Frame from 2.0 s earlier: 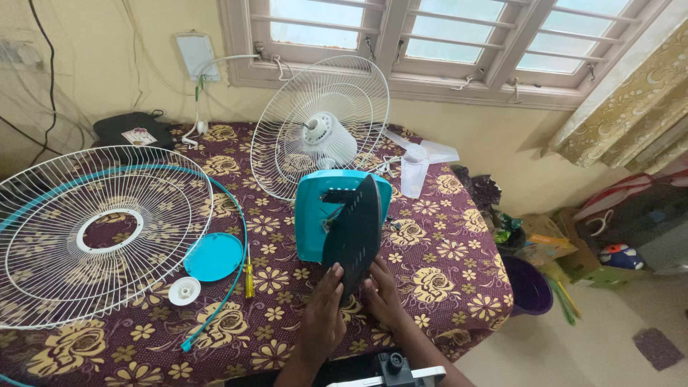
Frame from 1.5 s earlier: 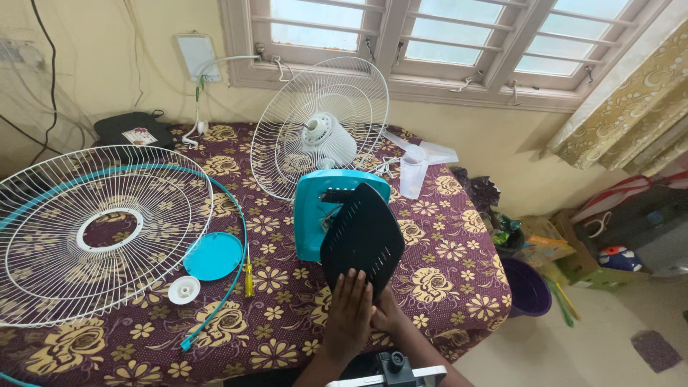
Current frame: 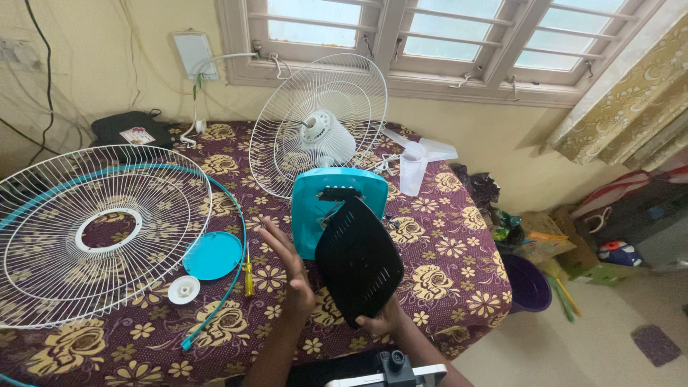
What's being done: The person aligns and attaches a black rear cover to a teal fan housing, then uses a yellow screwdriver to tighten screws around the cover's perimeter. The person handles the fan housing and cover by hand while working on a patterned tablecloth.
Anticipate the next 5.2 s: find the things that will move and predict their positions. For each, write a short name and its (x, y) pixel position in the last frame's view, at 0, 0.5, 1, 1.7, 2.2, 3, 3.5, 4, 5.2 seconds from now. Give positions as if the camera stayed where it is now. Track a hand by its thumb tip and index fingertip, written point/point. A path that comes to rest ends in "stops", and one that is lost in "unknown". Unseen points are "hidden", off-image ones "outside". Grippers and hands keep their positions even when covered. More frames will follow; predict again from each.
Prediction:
black plastic fan base cover: (358, 259) (360, 256) (376, 255) (349, 233) (339, 222) (342, 223) (334, 240) (334, 240) (337, 233)
left hand: (294, 284)/(261, 230) (295, 246)/(267, 209) (312, 239)/(299, 224) (298, 237)/(296, 232) (288, 234)/(289, 233) (261, 239)/(269, 221) (285, 232)/(283, 228) (288, 231)/(286, 226) (293, 229)/(293, 224)
right hand: (355, 317)/(354, 288) (375, 296)/(369, 292) (378, 296)/(387, 291) (381, 256)/(377, 245) (369, 235)/(377, 216) (376, 243)/(377, 234) (388, 237)/(382, 224) (380, 237)/(383, 226) (387, 233)/(384, 229)

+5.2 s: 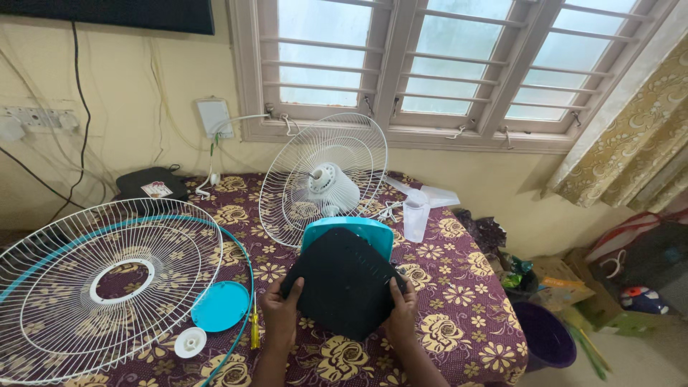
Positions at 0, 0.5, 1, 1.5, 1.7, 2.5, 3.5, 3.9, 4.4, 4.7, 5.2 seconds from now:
black plastic fan base cover: (343, 283) (338, 283) (346, 274) (350, 270) (353, 267) (358, 265) (346, 268) stops
left hand: (301, 279)/(300, 275) (291, 276)/(292, 272) (322, 287)/(319, 281) (343, 319)/(337, 315) (337, 304)/(327, 295) (321, 285)/(304, 273) (317, 283)/(300, 283) stops
right hand: (393, 282)/(390, 277) (382, 285)/(380, 282) (395, 279)/(388, 279) (402, 278)/(393, 279) (398, 281)/(388, 287) (377, 286)/(390, 267) (362, 293)/(395, 263) (361, 294)/(393, 264) (363, 290)/(394, 260) stops

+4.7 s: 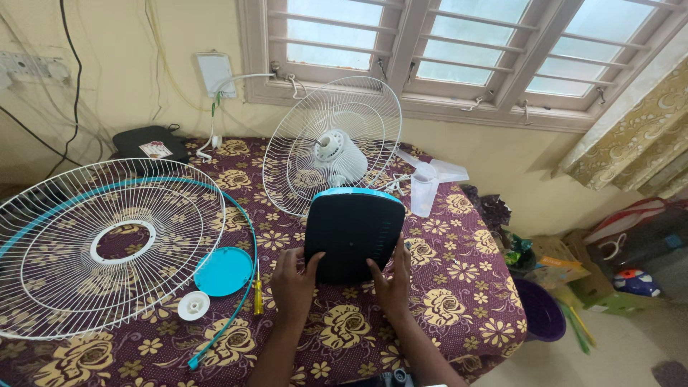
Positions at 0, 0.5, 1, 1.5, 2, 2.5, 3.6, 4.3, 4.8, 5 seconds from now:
left hand: (322, 254)/(303, 253) (322, 255)/(305, 257) (323, 255)/(306, 257) (323, 254)/(306, 258) (323, 255)/(306, 257) (323, 255)/(306, 257) (322, 255)/(305, 259) (349, 252)/(300, 221) (356, 251)/(302, 218) (356, 251)/(305, 220)
right hand: (368, 262)/(404, 234) (369, 262)/(405, 234) (370, 262)/(405, 235) (370, 261)/(405, 234) (370, 261)/(405, 234) (370, 262)/(405, 235) (350, 276)/(406, 236) (350, 277)/(404, 237) stops

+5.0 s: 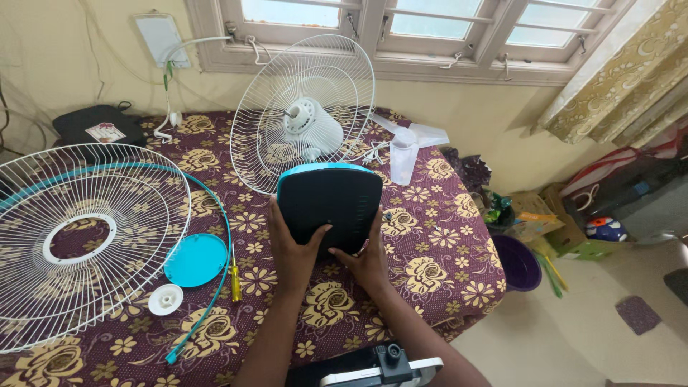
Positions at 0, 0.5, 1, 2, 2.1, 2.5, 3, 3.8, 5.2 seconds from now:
small dark screw: hidden hidden hidden (385, 216) (384, 215) (383, 217) (388, 214) (400, 204) (377, 191)
right hand: (332, 250)/(386, 208) (330, 250)/(382, 206) (402, 213)/(405, 201) (375, 221)/(385, 212) (378, 223)/(387, 213) (383, 222)/(388, 216) (387, 219)/(389, 215) (397, 207)/(399, 208) (375, 198)/(377, 200)

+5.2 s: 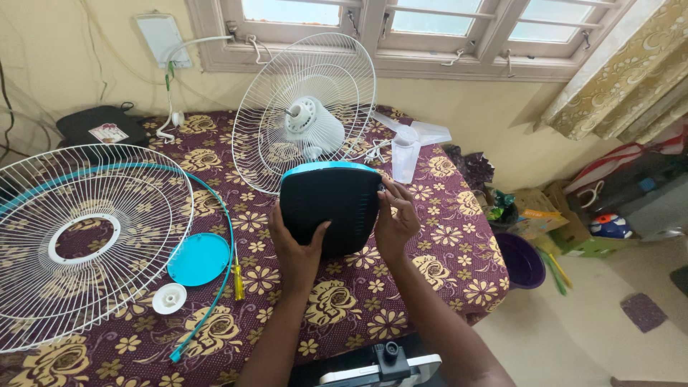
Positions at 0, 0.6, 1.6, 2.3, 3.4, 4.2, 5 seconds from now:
left hand: (329, 225)/(275, 203) (328, 225)/(276, 202) (327, 224)/(275, 203) (327, 224)/(275, 203) (330, 215)/(316, 192) (365, 200)/(348, 178) (340, 226)/(274, 207)

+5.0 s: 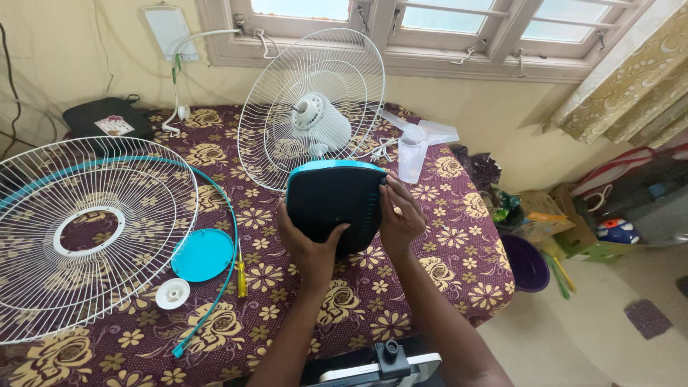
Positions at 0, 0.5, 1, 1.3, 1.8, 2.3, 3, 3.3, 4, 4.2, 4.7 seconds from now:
left hand: (347, 226)/(281, 205) (346, 225)/(280, 203) (347, 226)/(280, 203) (346, 226)/(280, 204) (367, 205)/(350, 178) (377, 194)/(376, 180) (374, 189)/(378, 178) (373, 189)/(376, 179) (376, 188)/(376, 179) stops
right hand: (381, 190)/(383, 188) (379, 189)/(381, 186) (379, 190)/(381, 187) (379, 190)/(382, 187) (381, 191)/(383, 187) (380, 189)/(383, 185) (379, 189)/(381, 183) (377, 190)/(381, 184) (382, 189)/(386, 185) (393, 191)/(396, 188) (402, 189)/(406, 183)

